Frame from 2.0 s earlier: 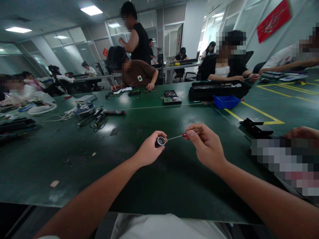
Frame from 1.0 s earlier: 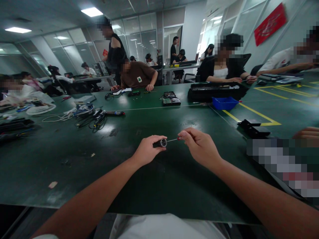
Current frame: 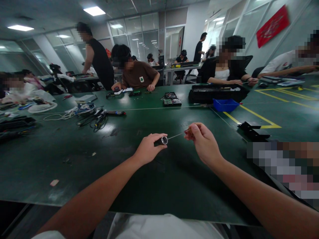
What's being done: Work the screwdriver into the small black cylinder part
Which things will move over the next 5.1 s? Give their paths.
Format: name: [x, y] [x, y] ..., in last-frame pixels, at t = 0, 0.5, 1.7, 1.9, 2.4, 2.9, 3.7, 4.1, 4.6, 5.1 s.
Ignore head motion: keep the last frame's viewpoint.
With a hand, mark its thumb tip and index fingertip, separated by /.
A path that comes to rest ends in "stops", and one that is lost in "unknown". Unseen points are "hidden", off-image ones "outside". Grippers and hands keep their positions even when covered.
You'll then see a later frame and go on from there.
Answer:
small red-handled screwdriver: [185, 132] [183, 134] [180, 138] [180, 139] [183, 134] [182, 135] [181, 136] [180, 138] [179, 140] [179, 142]
right hand: [192, 125]/[188, 129] [187, 129]/[184, 132] [183, 134]/[180, 131] [182, 134]/[179, 137] [187, 126]/[184, 132] [185, 129]/[183, 132] [184, 129]/[182, 135] [180, 131]/[185, 141] [181, 132]/[177, 138] [181, 135]/[176, 136]

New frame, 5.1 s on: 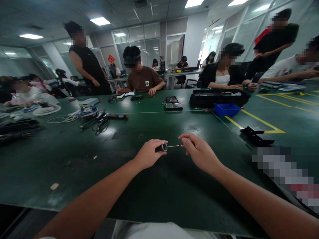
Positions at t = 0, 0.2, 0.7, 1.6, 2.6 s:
small black cylinder with silver rim: [162, 147] [162, 147] [161, 146] [161, 147] [168, 143]
small red-handled screwdriver: [181, 146] [181, 145] [180, 144] [180, 141] [195, 130]
left hand: [165, 153]/[169, 143] [165, 153]/[169, 142] [164, 151]/[167, 141] [165, 152]/[169, 142] [177, 148]/[173, 145]
right hand: [183, 139]/[178, 140] [182, 142]/[179, 141] [180, 142]/[178, 139] [184, 136]/[182, 138] [203, 126]/[197, 127]

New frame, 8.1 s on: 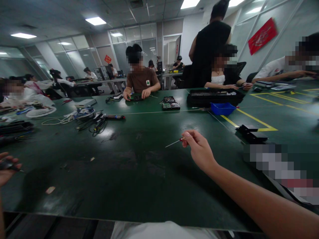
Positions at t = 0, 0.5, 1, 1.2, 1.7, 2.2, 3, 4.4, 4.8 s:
small black cylinder with silver rim: hidden hidden [25, 146] [58, 132] [150, 137] [155, 143] [157, 145] stops
small red-handled screwdriver: [181, 139] [181, 140] [180, 140] [182, 140] [182, 144] [179, 139] [176, 143] stops
right hand: [185, 133]/[182, 137] [184, 133]/[181, 137] [184, 133]/[181, 136] [185, 133]/[182, 136] [182, 134]/[181, 140] [183, 136]/[179, 136] [177, 140]/[181, 148] [177, 141]/[174, 137] [180, 139]/[176, 135]

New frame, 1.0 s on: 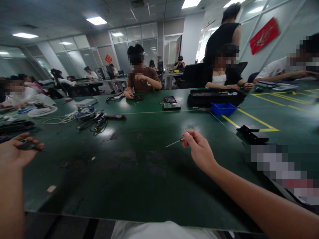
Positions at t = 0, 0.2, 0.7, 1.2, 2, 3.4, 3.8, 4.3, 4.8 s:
small black cylinder with silver rim: [27, 145] [60, 131] [151, 137] [156, 142] [158, 145] stops
left hand: [34, 140]/[33, 135] [59, 127]/[57, 123] [152, 138]/[155, 129] [160, 146]/[161, 138] [164, 150]/[164, 141] stops
right hand: [185, 133]/[182, 136] [186, 133]/[182, 136] [183, 134]/[182, 140] [184, 136]/[180, 136] [178, 140]/[182, 148] [178, 141]/[174, 137] [181, 139]/[177, 135] [187, 130]/[185, 135] [182, 134]/[179, 137]

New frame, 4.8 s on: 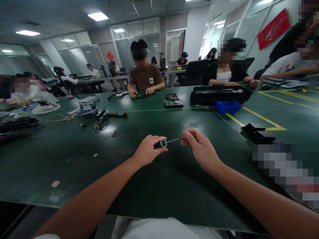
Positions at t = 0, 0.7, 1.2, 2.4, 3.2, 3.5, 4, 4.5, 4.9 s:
small red-handled screwdriver: [182, 138] [180, 141] [179, 144] [179, 145] [179, 143] [180, 138] [182, 138] [180, 140] [178, 141]
right hand: [185, 132]/[182, 135] [180, 139]/[180, 140] [182, 141]/[177, 133] [180, 139]/[177, 143] [183, 137]/[176, 137] [184, 134]/[181, 137] [185, 131]/[183, 136] [181, 135]/[179, 138] [181, 137]/[178, 140]

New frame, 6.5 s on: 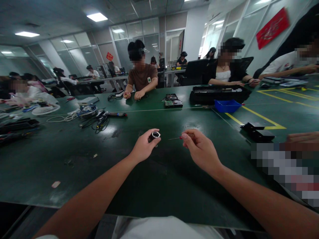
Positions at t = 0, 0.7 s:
small black cylinder with silver rim: [155, 136] [155, 146]
left hand: [159, 138]/[159, 131] [158, 147]/[158, 144]

